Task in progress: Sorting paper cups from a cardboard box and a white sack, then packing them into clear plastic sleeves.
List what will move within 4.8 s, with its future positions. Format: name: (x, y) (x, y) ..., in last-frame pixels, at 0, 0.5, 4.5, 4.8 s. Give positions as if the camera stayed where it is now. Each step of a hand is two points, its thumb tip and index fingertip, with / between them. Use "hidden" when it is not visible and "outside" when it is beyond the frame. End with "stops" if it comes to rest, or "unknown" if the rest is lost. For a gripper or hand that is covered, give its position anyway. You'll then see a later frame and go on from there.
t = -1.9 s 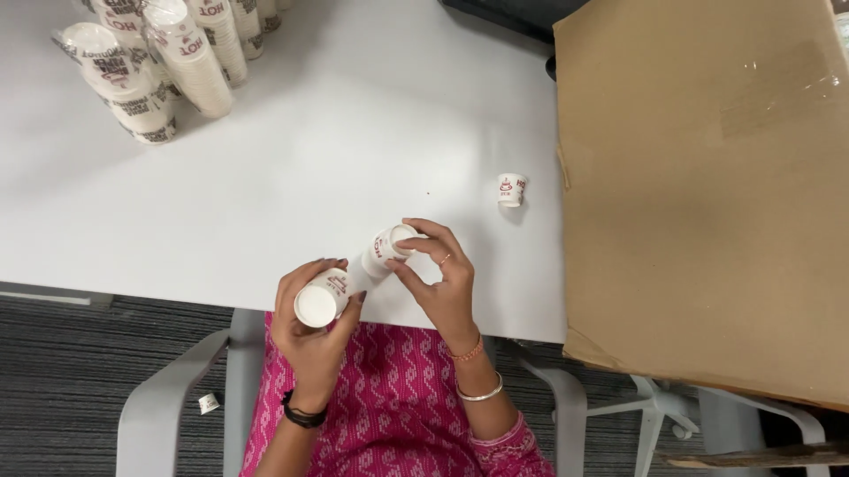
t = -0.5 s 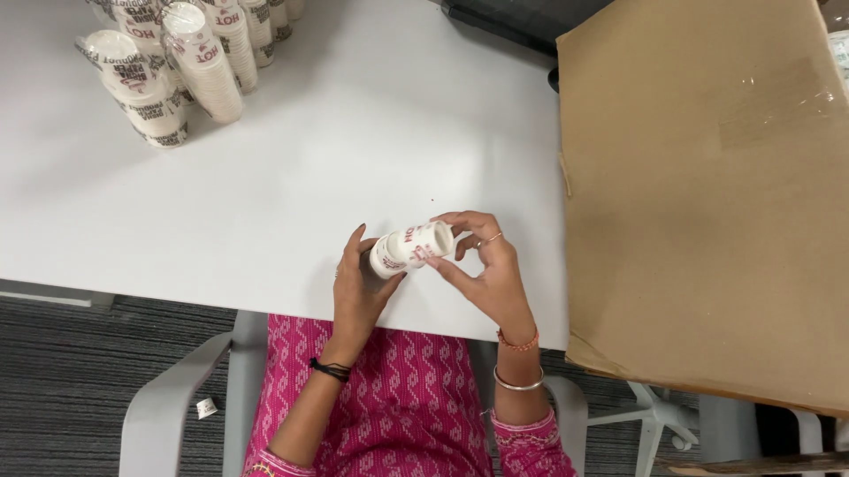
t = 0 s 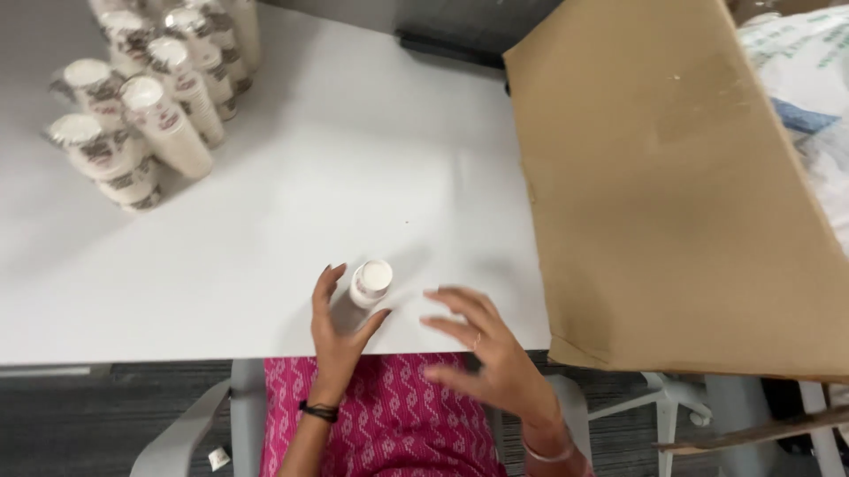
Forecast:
handful of paper cups: hidden hidden (696, 265) (810, 203)
left hand: (387, 312)/(335, 268) (354, 322)/(305, 291) unknown
right hand: (423, 379)/(420, 327) outside (699, 289)/(665, 275) outside/(805, 195)

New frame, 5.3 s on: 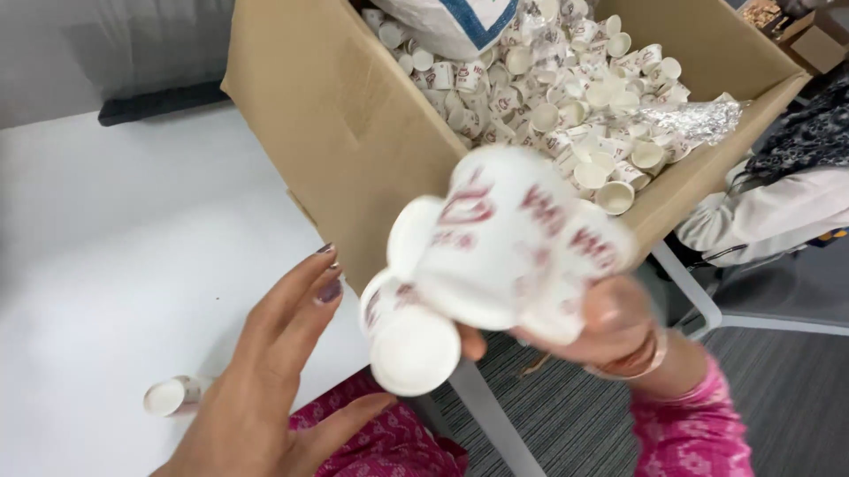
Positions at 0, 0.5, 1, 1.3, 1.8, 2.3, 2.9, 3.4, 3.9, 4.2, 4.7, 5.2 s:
tall stack of paper cups: (172, 395) (172, 395) (172, 395) (172, 395) (150, 419) (162, 413) (185, 402) (187, 396) (185, 400) (181, 398) (174, 400) (174, 400)
handful of paper cups: (491, 258) (318, 305) (327, 280) (320, 289) (319, 289) (314, 301) (259, 320) (301, 284) (280, 306) (280, 306) (313, 293) (316, 301)
left hand: (382, 402)/(337, 292) (306, 356)/(275, 311) (242, 370)/(202, 346) (180, 410)/(120, 396) (220, 405)/(155, 388) (224, 401)/(167, 384) (236, 395)/(193, 368) (238, 394)/(194, 367) (237, 395)/(196, 367) (241, 391)/(199, 364) (266, 437)/(197, 429) (329, 295)/(291, 275)
right hand: (591, 294)/(477, 217) (365, 279)/(326, 283) (317, 298)/(334, 276) (311, 311)/(323, 285) (310, 313)/(320, 286) (312, 336)/(322, 300) (201, 421)/(180, 380) (298, 311)/(265, 289) (206, 384)/(199, 337) (194, 409)/(206, 345) (338, 304)/(338, 289) (348, 303)/(346, 297)

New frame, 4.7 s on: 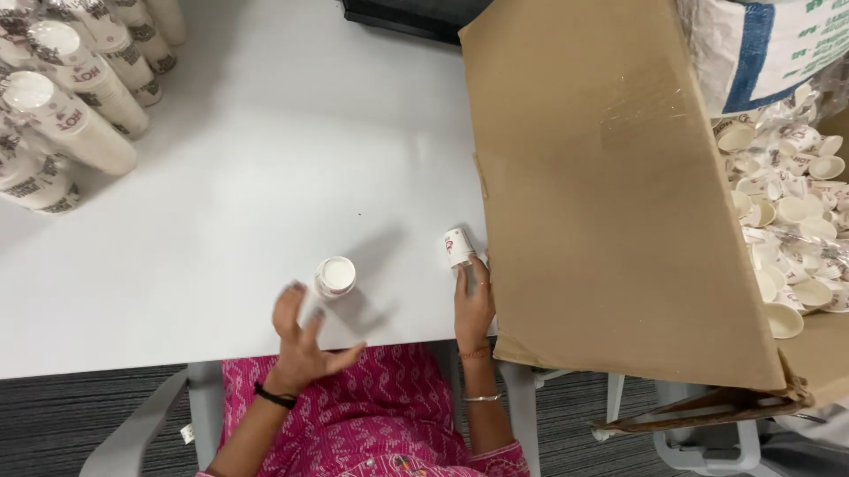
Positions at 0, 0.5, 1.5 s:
handful of paper cups: (459, 248) (457, 256) (463, 220)
left hand: (366, 341)/(328, 302) (465, 258)/(439, 221) (460, 252)/(435, 210)
right hand: (465, 269)/(474, 256) (474, 274)/(478, 268) (409, 306)/(430, 304)

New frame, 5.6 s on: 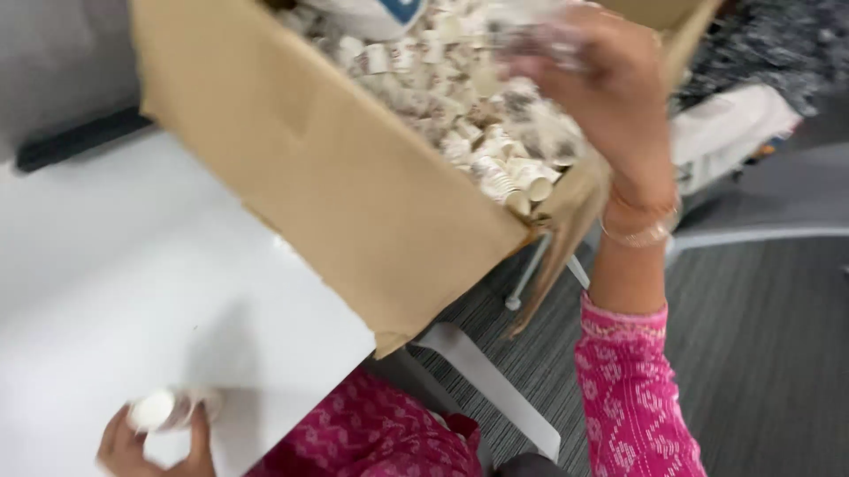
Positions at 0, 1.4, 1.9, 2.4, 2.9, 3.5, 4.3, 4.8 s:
tall stack of paper cups: (170, 408) outside outside outside outside outside outside outside
clear printed plastic sleeve: (537, 80) (379, 416) (344, 461) (279, 407) (224, 422) (200, 376) (236, 338) (247, 384)
left hand: (194, 406)/(131, 407) (285, 413)/(276, 398) (270, 434)/(288, 423) (195, 430)/(205, 409) (184, 411)/(187, 399) (184, 404)/(195, 393) (211, 413)/(216, 418) (258, 418)/(183, 393)
right hand: (525, 64)/(538, 47) (357, 341)/(328, 362) (290, 411)/(292, 393) (242, 363)/(231, 358) (216, 359)/(197, 354) (208, 352)/(206, 345) (258, 361)/(251, 351) (255, 390)/(247, 364)

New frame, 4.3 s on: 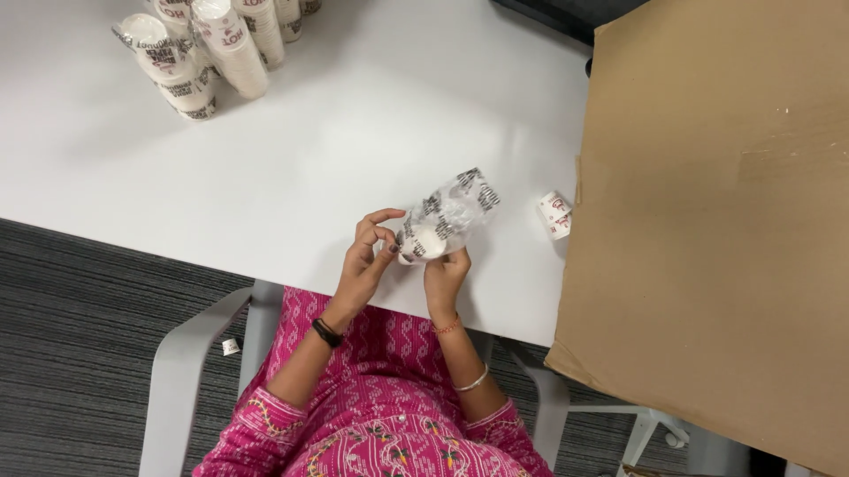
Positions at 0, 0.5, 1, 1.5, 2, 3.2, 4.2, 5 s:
tall stack of paper cups: (422, 242) (403, 248) (405, 247) (411, 231) (415, 232) (403, 242) (412, 240) (400, 247)
clear printed plastic sleeve: (446, 217) (423, 252) (419, 235) (404, 170) (405, 181) (385, 209) (416, 217) (385, 222)
left hand: (397, 245)/(396, 251) (414, 282)/(405, 216) (406, 276)/(396, 223) (395, 238)/(391, 206) (399, 246)/(394, 225) (416, 274)/(412, 270) (408, 307)/(408, 299) (375, 243)/(382, 237)
right hand: (427, 244)/(431, 233) (409, 259)/(426, 238) (411, 256)/(422, 239) (404, 265)/(430, 222) (427, 261)/(435, 244) (426, 265)/(431, 244) (426, 267)/(439, 261) (423, 272)/(425, 265)

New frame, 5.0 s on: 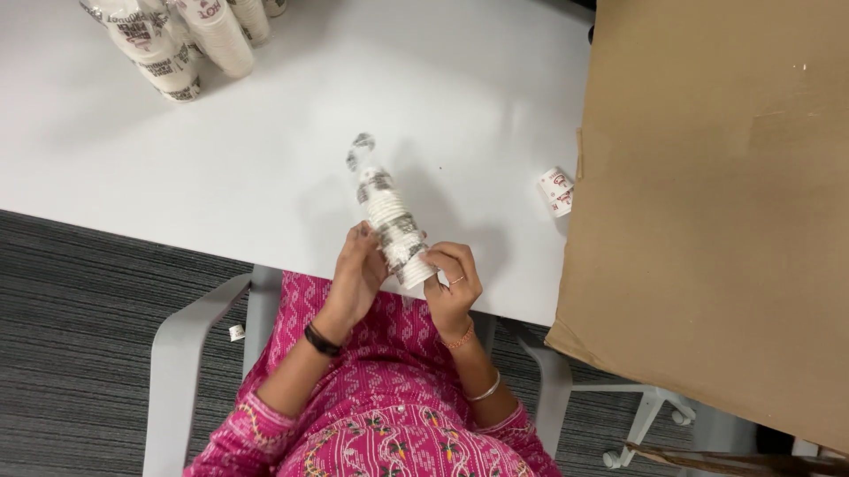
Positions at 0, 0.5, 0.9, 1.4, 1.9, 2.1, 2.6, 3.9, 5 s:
tall stack of paper cups: (394, 229) (389, 217) (409, 210) (403, 225) (389, 208) (390, 207) (411, 199) (421, 197) (376, 230)
clear printed plastic sleeve: (385, 208) (385, 207) (408, 200) (400, 218) (387, 203) (388, 202) (413, 195) (421, 197) (382, 233)
left hand: (376, 230)/(382, 223) (412, 240)/(411, 234) (424, 244)/(418, 231) (413, 215)/(409, 203) (390, 200)/(389, 188) (390, 198)/(389, 189) (388, 234)/(379, 182) (434, 267)/(430, 261) (408, 248)/(358, 206)
right hand: (425, 259)/(426, 252) (422, 258)/(420, 259) (421, 245)/(436, 234) (421, 258)/(436, 255) (431, 256)/(427, 241) (419, 245)/(416, 235) (415, 243)/(415, 238) (437, 237)/(445, 221) (434, 254)/(443, 238)

